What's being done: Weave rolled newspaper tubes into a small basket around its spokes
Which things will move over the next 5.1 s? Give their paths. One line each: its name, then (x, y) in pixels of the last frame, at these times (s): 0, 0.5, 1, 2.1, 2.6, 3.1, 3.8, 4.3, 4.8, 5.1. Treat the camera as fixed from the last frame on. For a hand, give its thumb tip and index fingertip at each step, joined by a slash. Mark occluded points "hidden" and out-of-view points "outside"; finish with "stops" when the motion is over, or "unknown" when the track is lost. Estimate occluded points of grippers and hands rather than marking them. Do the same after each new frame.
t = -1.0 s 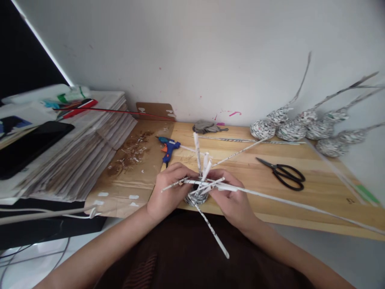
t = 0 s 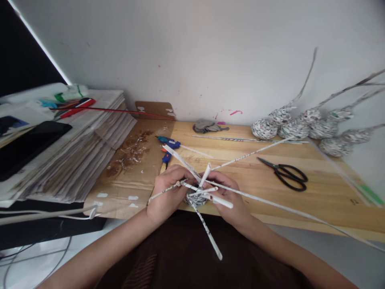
half-woven newspaper basket with spokes: (196, 195) (198, 195) (198, 196) (193, 190) (194, 191) (197, 193) (197, 185) (197, 163) (202, 161) (207, 160)
left hand: (193, 178)/(196, 183) (197, 179)/(200, 173) (198, 180)/(197, 182) (191, 170)/(198, 167) (190, 172)/(194, 169) (191, 173)/(193, 174) (192, 164)/(195, 161) (196, 144)/(199, 142) (202, 143)/(205, 140) (207, 141)/(208, 142)
right hand: (201, 186)/(200, 181) (205, 183)/(203, 180) (206, 179)/(208, 168) (200, 177)/(194, 173) (203, 179)/(201, 175) (208, 165)/(210, 162) (207, 174)/(203, 163) (205, 149)/(202, 145) (213, 138)/(207, 142) (218, 140)/(212, 145)

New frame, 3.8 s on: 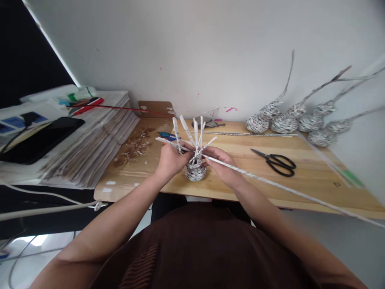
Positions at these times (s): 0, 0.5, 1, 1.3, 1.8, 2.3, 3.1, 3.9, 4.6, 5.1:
half-woven newspaper basket with spokes: (196, 169) (196, 152) (200, 151) (204, 150) (208, 146) (207, 148) stops
left hand: (191, 152)/(194, 150) (195, 136)/(197, 134) (200, 135)/(203, 133) (204, 133)/(205, 134) (204, 133)/(206, 135) (201, 137)/(204, 138) (207, 136)/(207, 139) (202, 136)/(205, 136) stops
right hand: (204, 158)/(200, 150) (202, 138)/(200, 136) (209, 129)/(205, 134) (214, 131)/(209, 137) (213, 131)/(210, 132) (208, 135)/(208, 133) (213, 134)/(216, 134) (212, 137)/(209, 135) (211, 136)/(210, 138) (208, 135)/(210, 138)

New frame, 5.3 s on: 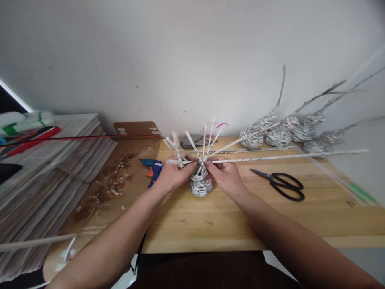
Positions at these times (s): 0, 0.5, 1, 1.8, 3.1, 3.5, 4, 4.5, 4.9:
half-woven newspaper basket with spokes: (201, 184) (203, 185) (204, 190) (204, 190) (207, 192) (203, 193) (200, 188) (201, 187) (205, 189)
left hand: (198, 164)/(197, 164) (201, 174)/(203, 166) (197, 169)/(204, 170) (196, 183)/(203, 164) (207, 173)/(202, 167) (199, 171)/(201, 167) (190, 168)/(195, 169) (193, 170)/(196, 169) (198, 170)/(202, 171)
right hand: (203, 161)/(205, 165) (202, 165)/(205, 164) (202, 171)/(206, 167) (204, 167)/(206, 167) (203, 174)/(201, 173) (201, 169)/(201, 169) (201, 178)/(197, 178) (206, 173)/(200, 176) (209, 170)/(207, 165)

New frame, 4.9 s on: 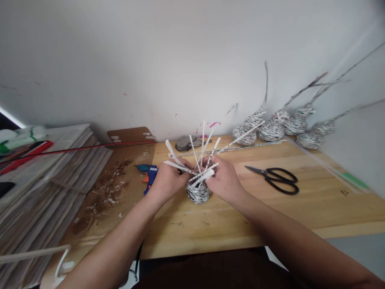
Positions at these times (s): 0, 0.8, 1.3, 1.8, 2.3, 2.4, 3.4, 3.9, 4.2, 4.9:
half-woven newspaper basket with spokes: (199, 190) (199, 188) (196, 189) (196, 192) (196, 190) (196, 190) (190, 191) (190, 191) (192, 188) (194, 189)
left hand: (191, 172)/(195, 172) (189, 169)/(196, 169) (191, 170)/(195, 168) (192, 172)/(191, 172) (187, 173)/(187, 174) (187, 173)/(186, 174) (189, 169)/(182, 168) (185, 169)/(187, 169) (188, 169)/(189, 168) (190, 170)/(193, 172)
right hand: (202, 171)/(199, 166) (199, 165)/(196, 158) (197, 169)/(196, 162) (195, 169)/(201, 169) (194, 167)/(198, 170) (195, 168)/(201, 170) (196, 172)/(197, 175) (195, 170)/(196, 168) (194, 170)/(200, 163) (197, 171)/(200, 168)

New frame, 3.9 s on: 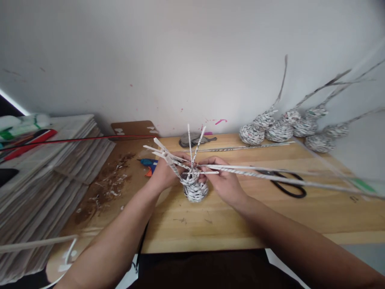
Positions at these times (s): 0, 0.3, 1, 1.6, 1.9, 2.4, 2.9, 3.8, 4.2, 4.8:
half-woven newspaper basket with spokes: (195, 188) (196, 185) (199, 187) (199, 188) (198, 188) (198, 188) (199, 190) (204, 184) (203, 188) (208, 192)
left hand: (190, 166)/(192, 166) (193, 165)/(194, 165) (195, 167)/(198, 169) (200, 171)/(197, 169) (200, 171)/(197, 169) (200, 170)/(197, 168) (200, 170)/(200, 169) (196, 166)/(199, 169) (201, 173)/(205, 177) (205, 172)/(203, 166)
right hand: (201, 167)/(202, 166) (200, 167)/(205, 160) (203, 169)/(206, 165) (200, 167)/(204, 167) (200, 171)/(203, 173) (205, 177)/(198, 175) (200, 172)/(204, 174) (206, 161)/(210, 159) (210, 165)/(212, 163) (213, 171)/(208, 173)

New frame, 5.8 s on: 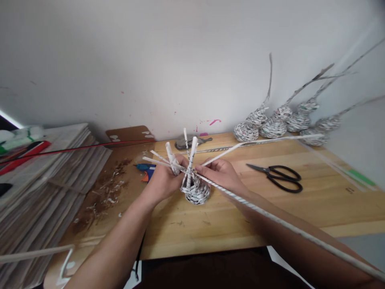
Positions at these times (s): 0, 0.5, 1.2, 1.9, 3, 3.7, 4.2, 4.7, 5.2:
half-woven newspaper basket with spokes: (196, 189) (194, 186) (195, 170) (193, 166) (193, 168) (196, 172) (199, 179) (201, 186) (198, 180)
left hand: (188, 173)/(188, 176) (187, 171)/(182, 171) (192, 174)/(192, 172) (194, 183)/(199, 177) (195, 182)/(199, 178) (196, 180)/(199, 175) (195, 178)/(197, 175) unknown
right hand: (194, 167)/(199, 173) (194, 173)/(189, 168) (202, 160)/(201, 164) (197, 164)/(202, 170) (202, 165)/(199, 162) (202, 166)/(202, 167) (202, 168)/(200, 167) (198, 170)/(203, 175) (199, 160)/(202, 174)

